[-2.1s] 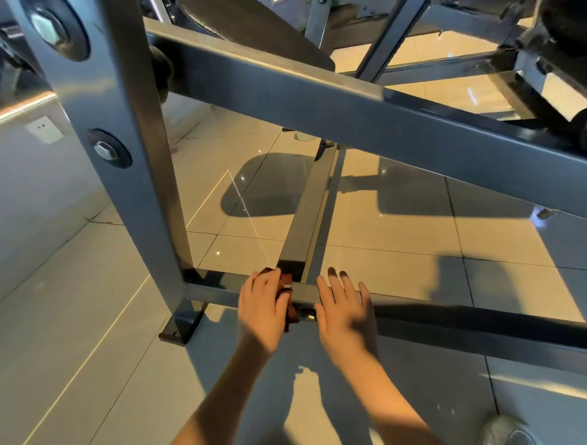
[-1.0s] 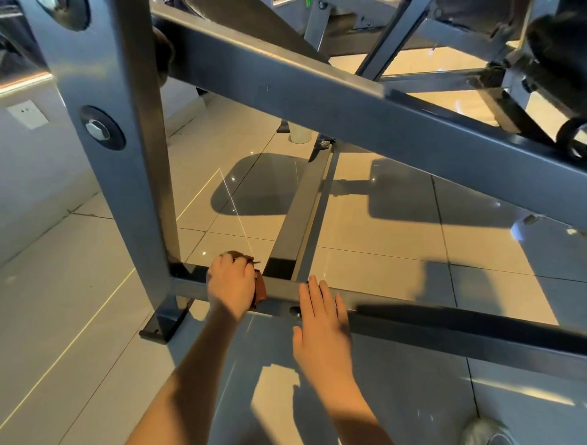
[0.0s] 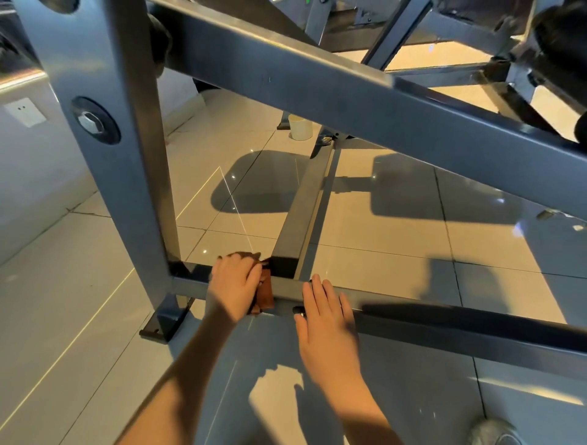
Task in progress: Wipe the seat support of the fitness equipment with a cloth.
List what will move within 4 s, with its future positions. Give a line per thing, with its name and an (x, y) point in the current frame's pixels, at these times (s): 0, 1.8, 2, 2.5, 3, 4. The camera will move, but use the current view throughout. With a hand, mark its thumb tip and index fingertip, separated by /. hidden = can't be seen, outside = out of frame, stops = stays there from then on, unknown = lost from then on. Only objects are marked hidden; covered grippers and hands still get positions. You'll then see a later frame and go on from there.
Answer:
reddish-brown cloth: (260, 286) (260, 283) (290, 289) (304, 291) (327, 291) (395, 337)
left hand: (260, 267)/(259, 269) (225, 289)/(227, 274) (232, 315)/(230, 306) (247, 301)/(250, 291) (284, 290)/(285, 269) (333, 330)/(329, 325)
right hand: (302, 314)/(312, 295) (254, 316)/(261, 280) (280, 325)/(288, 291) (297, 319)/(306, 291) (322, 313)/(328, 288) (398, 352)/(402, 323)

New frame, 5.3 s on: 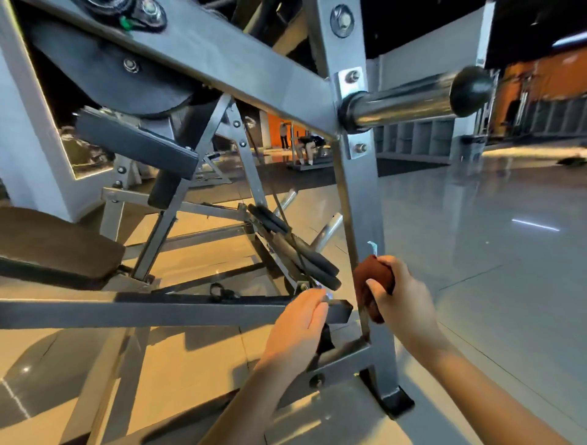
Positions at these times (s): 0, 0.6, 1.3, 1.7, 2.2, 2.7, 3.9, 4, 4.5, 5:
reddish-brown cloth: (371, 280) (391, 262) (370, 252) (371, 250) (371, 264) (379, 249) (371, 247) (367, 264) (376, 250) (377, 262)
left hand: (321, 298)/(326, 281) (360, 249)/(360, 228) (362, 244)/(356, 225) (361, 242)/(356, 224) (362, 242)/(357, 222) (361, 240)/(358, 222) (361, 241)/(359, 221) (361, 242)/(358, 222) (362, 242)/(360, 221) (366, 251)/(363, 230)
right hand: (370, 281)/(378, 257) (389, 258)/(398, 244) (367, 252)/(377, 243) (369, 245)/(379, 240) (371, 263)/(377, 254) (379, 243)/(387, 240) (373, 245)/(378, 239) (365, 264)/(371, 255) (375, 247)/(381, 237) (375, 262)/(382, 253)

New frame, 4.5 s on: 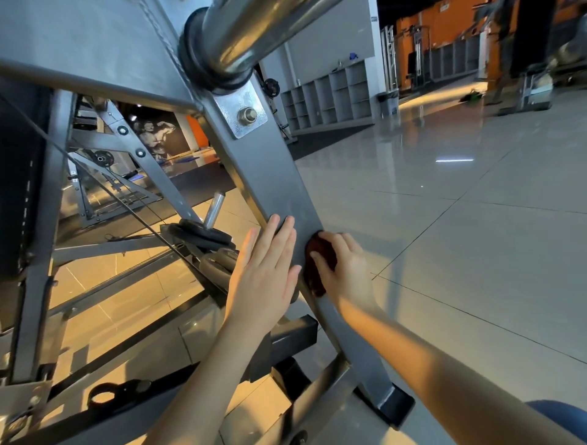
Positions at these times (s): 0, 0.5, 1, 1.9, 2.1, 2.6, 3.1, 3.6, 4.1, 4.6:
reddish-brown cloth: (319, 259) (326, 273) (333, 303) (327, 292) (329, 306) (332, 309) (341, 308) (339, 305) (339, 324) (345, 327)
left hand: (296, 259)/(286, 227) (305, 269)/(294, 236) (316, 287)/(308, 255) (313, 291)/(310, 257) (314, 292)/(311, 258) (316, 291)/(311, 257) (317, 292)/(321, 260) (313, 289)/(324, 260) stops
right hand: (317, 255)/(321, 238) (323, 273)/(329, 258) (334, 298)/(337, 289) (327, 291)/(327, 279) (330, 306)/(332, 293) (333, 310)/(334, 295) (342, 305)/(345, 291) (340, 298)/(346, 293) (344, 312)/(348, 309) (355, 316)/(358, 315)

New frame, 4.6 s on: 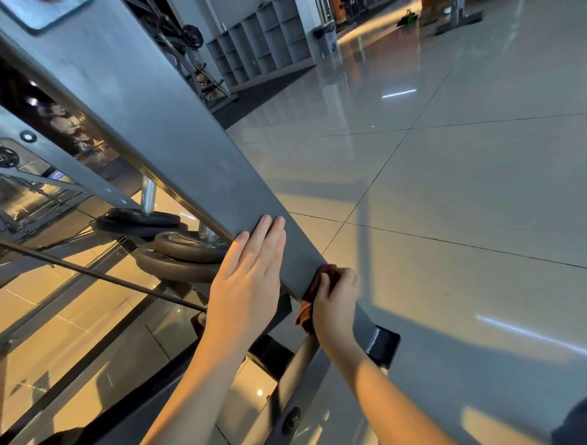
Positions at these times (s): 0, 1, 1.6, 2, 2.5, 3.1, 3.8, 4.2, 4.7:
reddish-brown cloth: (317, 290) (303, 284) (334, 301) (339, 314) (333, 320) (326, 261) (314, 242) (291, 208) (276, 191)
left hand: (267, 259)/(272, 221) (278, 262)/(282, 227) (278, 265)/(283, 230) (284, 270)/(288, 234) (289, 267)/(293, 232) (287, 266)/(293, 234) (273, 246)/(257, 207) (268, 237)/(244, 187) (259, 230)/(240, 183)
right hand: (326, 275)/(329, 273) (302, 276)/(309, 265) (342, 293)/(347, 288) (349, 305)/(353, 308) (337, 311)/(343, 306) (321, 263)/(331, 247) (308, 224)/(300, 223) (278, 195)/(274, 189) (262, 182)/(258, 176)

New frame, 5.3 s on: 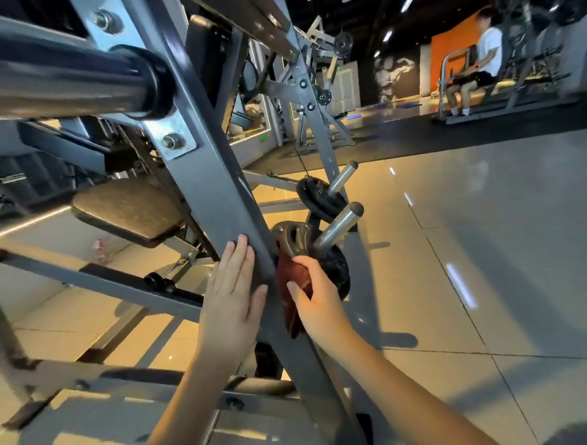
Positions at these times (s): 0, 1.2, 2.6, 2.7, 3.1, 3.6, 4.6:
reddish-brown cloth: (293, 286) (301, 301) (333, 377) (334, 381) (330, 370) (322, 340) (297, 302)
left hand: (261, 282)/(246, 242) (283, 314)/(263, 274) (288, 346)/(280, 303) (289, 345)/(281, 302) (292, 340)/(280, 302) (291, 339)/(282, 301) (277, 280)/(251, 246)
right hand: (285, 280)/(286, 255) (295, 297)/(292, 282) (328, 369)/(326, 356) (329, 373)/(328, 361) (327, 357)/(323, 347) (321, 336)/(312, 322) (301, 304)/(292, 281)

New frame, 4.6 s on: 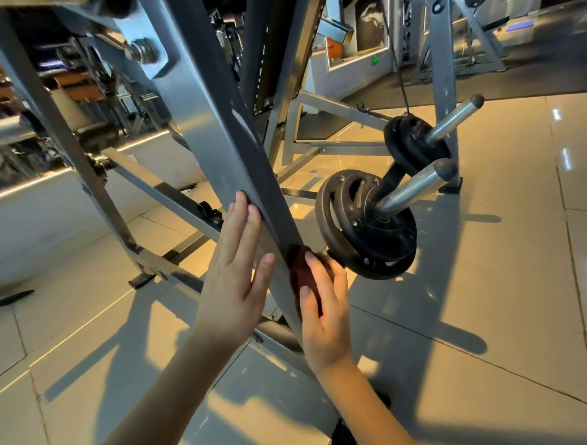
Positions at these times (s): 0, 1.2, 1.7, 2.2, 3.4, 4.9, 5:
reddish-brown cloth: (304, 277) (274, 174) (273, 168) (272, 175) (253, 119) (175, 10) outside
left hand: (271, 251)/(250, 202) (247, 207)/(226, 162) (237, 182)/(218, 142) (244, 182)/(217, 134) (244, 170)/(214, 130) (159, 45)/(146, 14) outside
right hand: (308, 281)/(305, 251) (269, 162)/(269, 137) (267, 162)/(266, 130) (266, 170)/(260, 143) (241, 93)/(239, 79) (181, 15)/outside outside

